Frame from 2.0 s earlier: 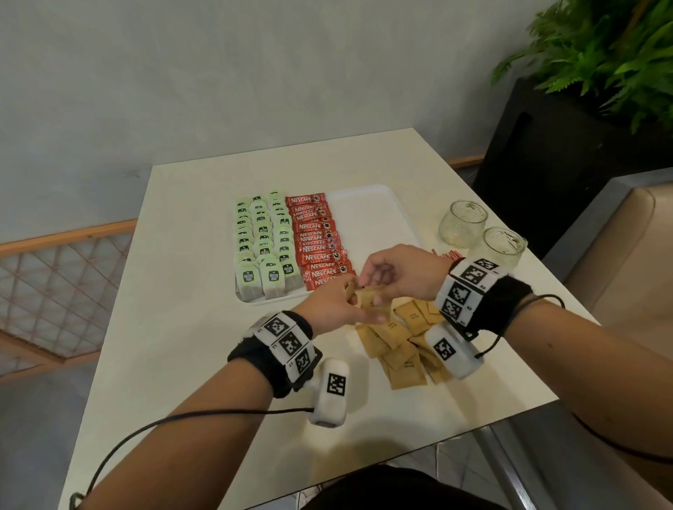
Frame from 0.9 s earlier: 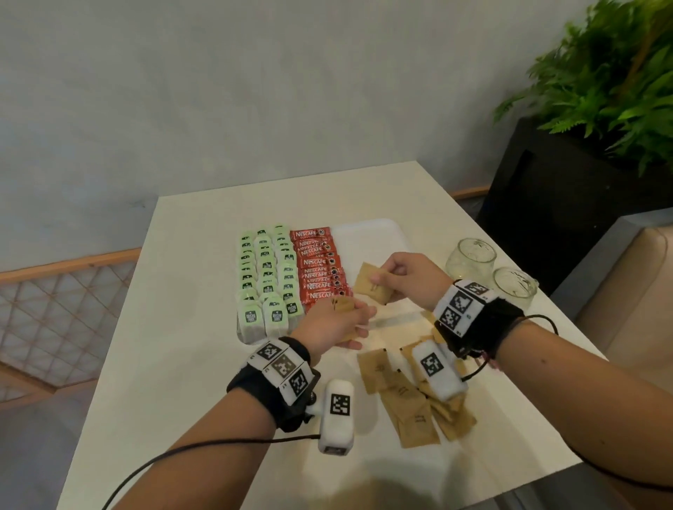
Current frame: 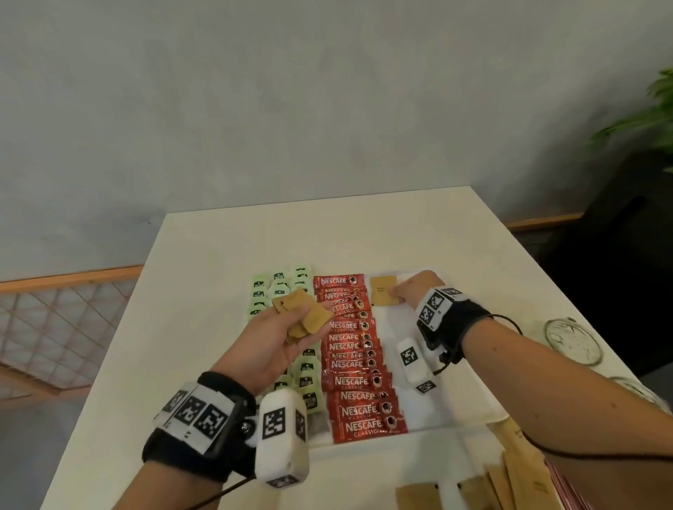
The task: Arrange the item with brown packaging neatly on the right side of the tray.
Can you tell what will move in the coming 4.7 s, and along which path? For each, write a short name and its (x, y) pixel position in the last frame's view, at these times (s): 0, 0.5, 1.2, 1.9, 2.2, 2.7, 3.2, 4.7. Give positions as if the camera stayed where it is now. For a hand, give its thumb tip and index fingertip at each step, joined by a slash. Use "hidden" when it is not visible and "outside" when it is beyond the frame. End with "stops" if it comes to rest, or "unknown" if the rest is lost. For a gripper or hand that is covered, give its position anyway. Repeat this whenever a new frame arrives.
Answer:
brown sugar packet: hidden (327, 307) (389, 341) (394, 295) (413, 291) (402, 288) (401, 282) (401, 282)
brown sugar packet: hidden hidden hidden hidden hidden (343, 315) (407, 322) (387, 304)
brown sugar packet: (302, 312) (293, 313) (315, 331) (344, 324) (336, 320) (321, 324) (387, 349) (352, 311)
left hand: (307, 306)/(317, 297) (327, 321)/(325, 301) (349, 343)/(346, 325) (365, 322)/(366, 310) (336, 326)/(344, 306) (347, 328)/(352, 309) (420, 346)/(426, 341) (338, 311)/(341, 307)
right hand: (388, 290)/(401, 295) (389, 276)/(396, 285) (396, 344)/(408, 337) (401, 302)/(407, 301) (421, 300)/(424, 300) (411, 291)/(423, 287) (417, 323)/(418, 328) (401, 289)/(401, 307)

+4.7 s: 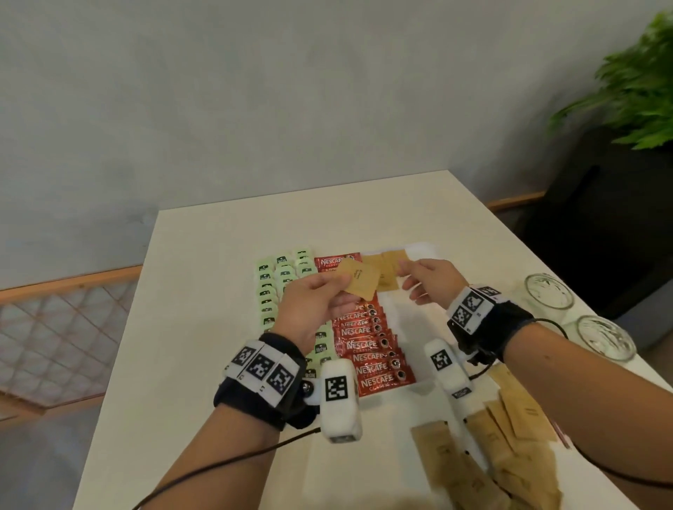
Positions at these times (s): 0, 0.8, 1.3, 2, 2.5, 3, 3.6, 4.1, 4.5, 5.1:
brown sugar packet: (360, 279) (415, 271) (413, 276) (401, 273) (400, 266) stops
brown sugar packet: hidden hidden hidden hidden (442, 453) (442, 453) (432, 454) (465, 462) (507, 470) (487, 446)
left hand: (348, 278)/(349, 276) (412, 272)/(404, 269) (370, 271)/(372, 266) (379, 272)/(379, 268) (441, 320)/(435, 297) (452, 456)/(434, 402) (437, 458)/(426, 448) (464, 444)/(462, 438) outside/(497, 458) (489, 480)/(460, 449)
right hand: (399, 258)/(400, 276) (422, 267)/(428, 272) (418, 270)/(428, 279) (408, 268)/(422, 260) (462, 336)/(467, 320) (522, 485)/(530, 456) (464, 498)/(496, 480) (483, 444)/(498, 446) (522, 461)/(512, 449) (528, 463)/(525, 468)

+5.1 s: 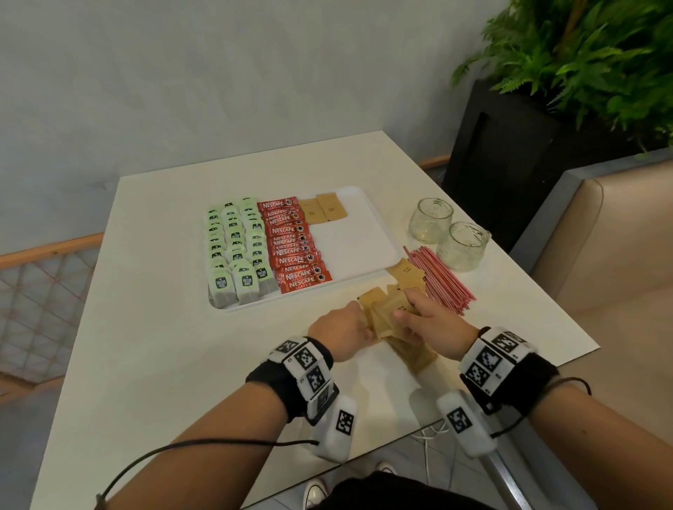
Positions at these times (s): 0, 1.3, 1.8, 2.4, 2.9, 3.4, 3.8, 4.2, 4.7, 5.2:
brown sugar packet: hidden (330, 230) (322, 218) (319, 222) (312, 210) stops
brown sugar packet: hidden hidden hidden hidden (291, 223) (322, 234) (322, 231) (346, 226) (337, 218) (334, 212)
brown sugar packet: (373, 310) (297, 232) (291, 222) (269, 223) (272, 227) (282, 218) (297, 221) (290, 231) (287, 225) (287, 214)
left hand: (374, 331)/(359, 319) (311, 237)/(311, 224) (301, 218)/(304, 213) (272, 219)/(273, 216) (285, 221)/(284, 219) (297, 221)/(298, 211) (315, 229)/(313, 217) (298, 234)/(304, 224) (294, 225)/(296, 220) (300, 216)/(303, 212)
right hand: (393, 311)/(389, 311) (331, 235)/(333, 232) (329, 219)/(332, 218) (327, 219)/(330, 218) (318, 207)/(323, 215) (327, 237)/(336, 232) (323, 226)/(326, 229) (350, 221)/(354, 228) (340, 213)/(350, 219) (313, 211)/(319, 221)

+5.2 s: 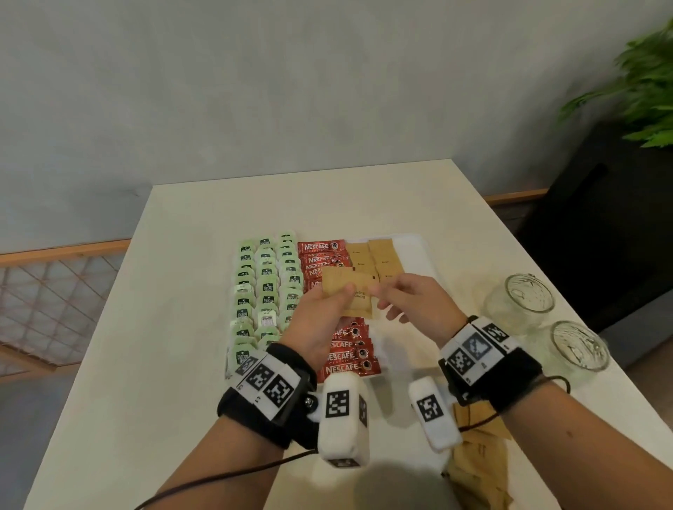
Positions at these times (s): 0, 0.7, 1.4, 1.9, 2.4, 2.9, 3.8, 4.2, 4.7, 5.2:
brown sugar packet: (355, 293) (390, 315) (380, 300) (376, 296) stops
brown sugar packet: (335, 282) (347, 297) (347, 298) (311, 281) (328, 291) (378, 281) (399, 287) stops
left hand: (352, 286)/(355, 279) (356, 287)/(368, 281) (359, 288)/(367, 286) (313, 264)/(322, 259) (316, 278)/(317, 279) (371, 284)/(370, 273) (373, 297)/(367, 280) (398, 306)/(391, 289) (454, 424)/(436, 384) (443, 440)/(418, 408)
right hand: (370, 284)/(374, 294) (384, 323)/(385, 290) (389, 299)/(397, 307) (385, 293)/(393, 299) (381, 277)/(398, 286) (380, 281)/(383, 281) (411, 275)/(404, 271) (415, 280)/(420, 275) (481, 418)/(500, 410) (467, 465)/(500, 410)

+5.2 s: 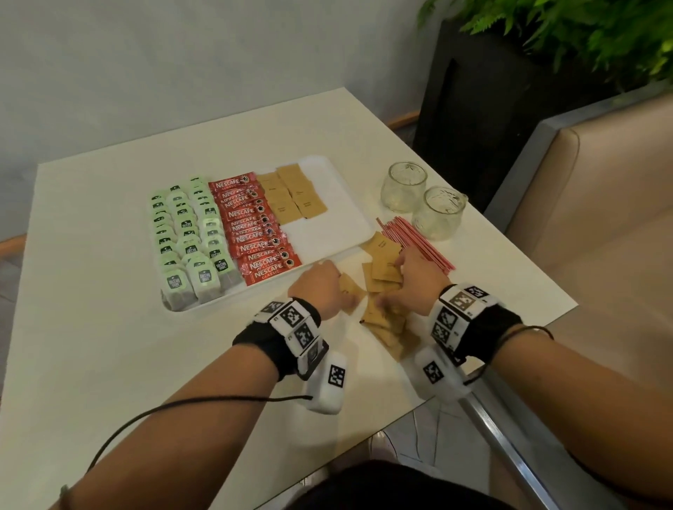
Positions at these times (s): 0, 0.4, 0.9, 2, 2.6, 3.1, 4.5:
brown sugar packet: hidden hidden hidden hidden hidden (361, 274) (292, 222)
brown sugar packet: (350, 292) (355, 287) (373, 287) (366, 295) (347, 271) (314, 271) (222, 226)
left hand: (358, 298)/(338, 284) (348, 284)/(347, 285) (383, 304)/(374, 266) (368, 299)/(361, 280) (353, 260)/(363, 248) (320, 262)/(325, 258) (247, 224)/(244, 218)
right hand: (375, 305)/(397, 264) (384, 287)/(388, 276) (395, 323)/(399, 306) (372, 316)/(393, 306) (347, 275)/(359, 253) (383, 284)/(361, 262) (284, 201)/(295, 194)

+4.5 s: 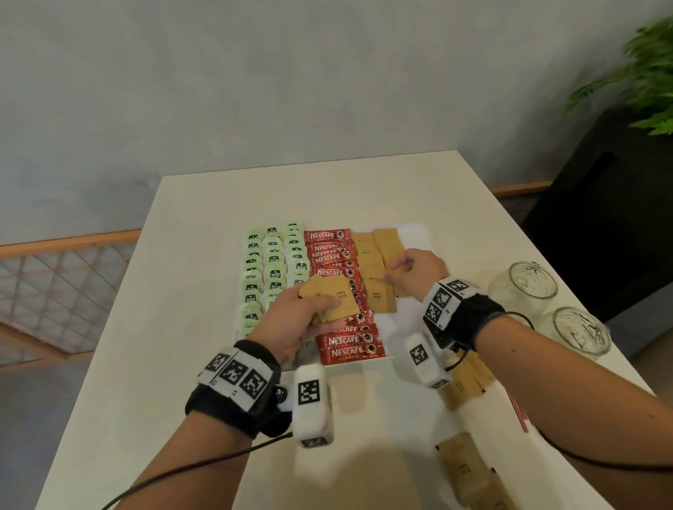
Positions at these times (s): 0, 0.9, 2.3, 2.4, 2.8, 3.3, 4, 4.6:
brown sugar packet: (336, 297) (401, 331) (410, 292) stops
brown sugar packet: hidden hidden hidden (348, 280) (386, 287) (421, 292) (392, 282) (387, 312)
brown sugar packet: (313, 293) (371, 319) (335, 286) (334, 295) (366, 288) (380, 307) (354, 282) (310, 283)
left hand: (340, 300)/(337, 288) (393, 340)/(395, 314) (345, 281)/(348, 280) (344, 276)/(353, 273) (381, 294)/(388, 281) (387, 302)/(395, 290) (362, 279)/(373, 265) (311, 274)/(317, 275)
right hand: (380, 274)/(392, 268) (404, 337)/(403, 332) (412, 283)/(428, 290) (410, 278)/(428, 286) (401, 275)/(402, 279) (415, 301)/(425, 294) (401, 278)/(405, 277) (404, 309)/(406, 300)

